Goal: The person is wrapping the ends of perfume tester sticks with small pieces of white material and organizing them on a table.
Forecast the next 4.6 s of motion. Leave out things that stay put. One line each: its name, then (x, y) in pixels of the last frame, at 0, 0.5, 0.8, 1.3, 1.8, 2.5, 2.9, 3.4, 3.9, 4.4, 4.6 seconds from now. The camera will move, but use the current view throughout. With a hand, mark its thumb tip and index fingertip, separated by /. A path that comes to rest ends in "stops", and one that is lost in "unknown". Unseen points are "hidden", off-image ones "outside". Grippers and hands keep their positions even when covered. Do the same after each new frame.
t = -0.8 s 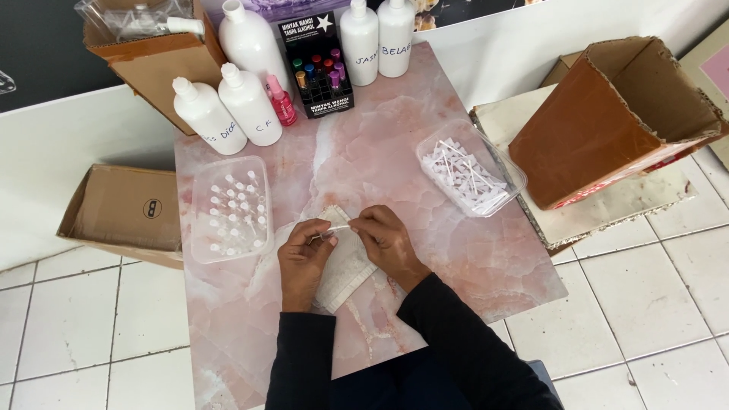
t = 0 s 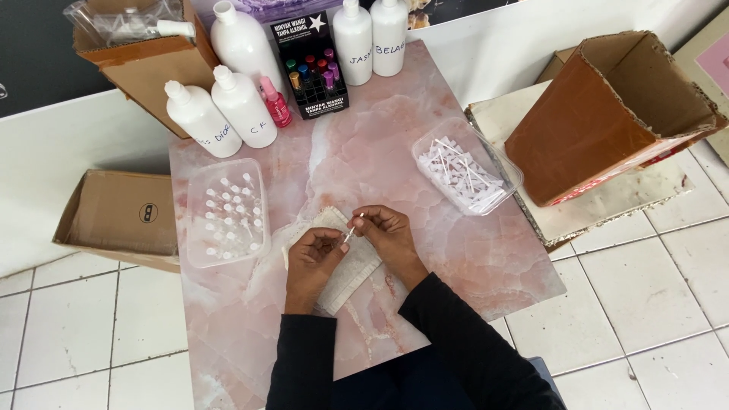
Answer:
thin white tester stick: (353, 228) (348, 230) (340, 222) (376, 203) stops
small clear glass vial: (341, 241) (321, 228) (315, 230) (307, 231) (301, 235) hidden hidden hidden hidden hidden hidden
off-white cloth: (346, 268) (346, 268) (346, 268) (346, 268) (330, 234) (333, 250) (333, 253) (325, 238) (328, 236) (337, 256) (332, 262)
left hand: (347, 242)/(340, 234) (322, 232)/(318, 220) (319, 232)/(315, 217) (320, 235)/(306, 227) (313, 237)/(300, 231) (341, 250)/(337, 238) (341, 249)/(329, 233) (326, 237)/(306, 217) (325, 238)/(322, 231) (339, 241)/(339, 240) (334, 244)/(329, 236)
right hand: (352, 218)/(353, 211) (347, 226)/(350, 220) (353, 221)/(356, 216) (379, 210)/(376, 206) (325, 251)/(330, 255) (334, 242)/(330, 229) (333, 243)/(333, 230) (335, 245)/(327, 226) (341, 239)/(327, 229) (350, 236)/(339, 237) (339, 244)/(327, 234)

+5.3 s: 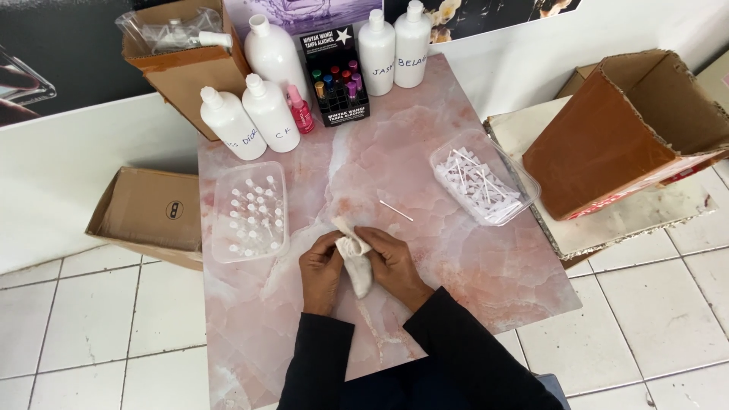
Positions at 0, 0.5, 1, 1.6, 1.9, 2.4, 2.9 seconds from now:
off-white cloth: (355, 259) (362, 256) (371, 260) (357, 246) (360, 252) (341, 236) (357, 261)
left hand: (349, 239)/(348, 234) (352, 245)/(353, 230) (370, 257)/(363, 245) (350, 240)/(340, 229) (351, 243)/(342, 232) (357, 249)/(350, 238) (360, 255)/(362, 241)
right hand: (363, 244)/(351, 229) (364, 238)/(354, 237) (366, 238)/(363, 242) (352, 248)/(352, 236) (358, 242)/(353, 243) (358, 256)/(344, 250) (365, 242)/(363, 243)

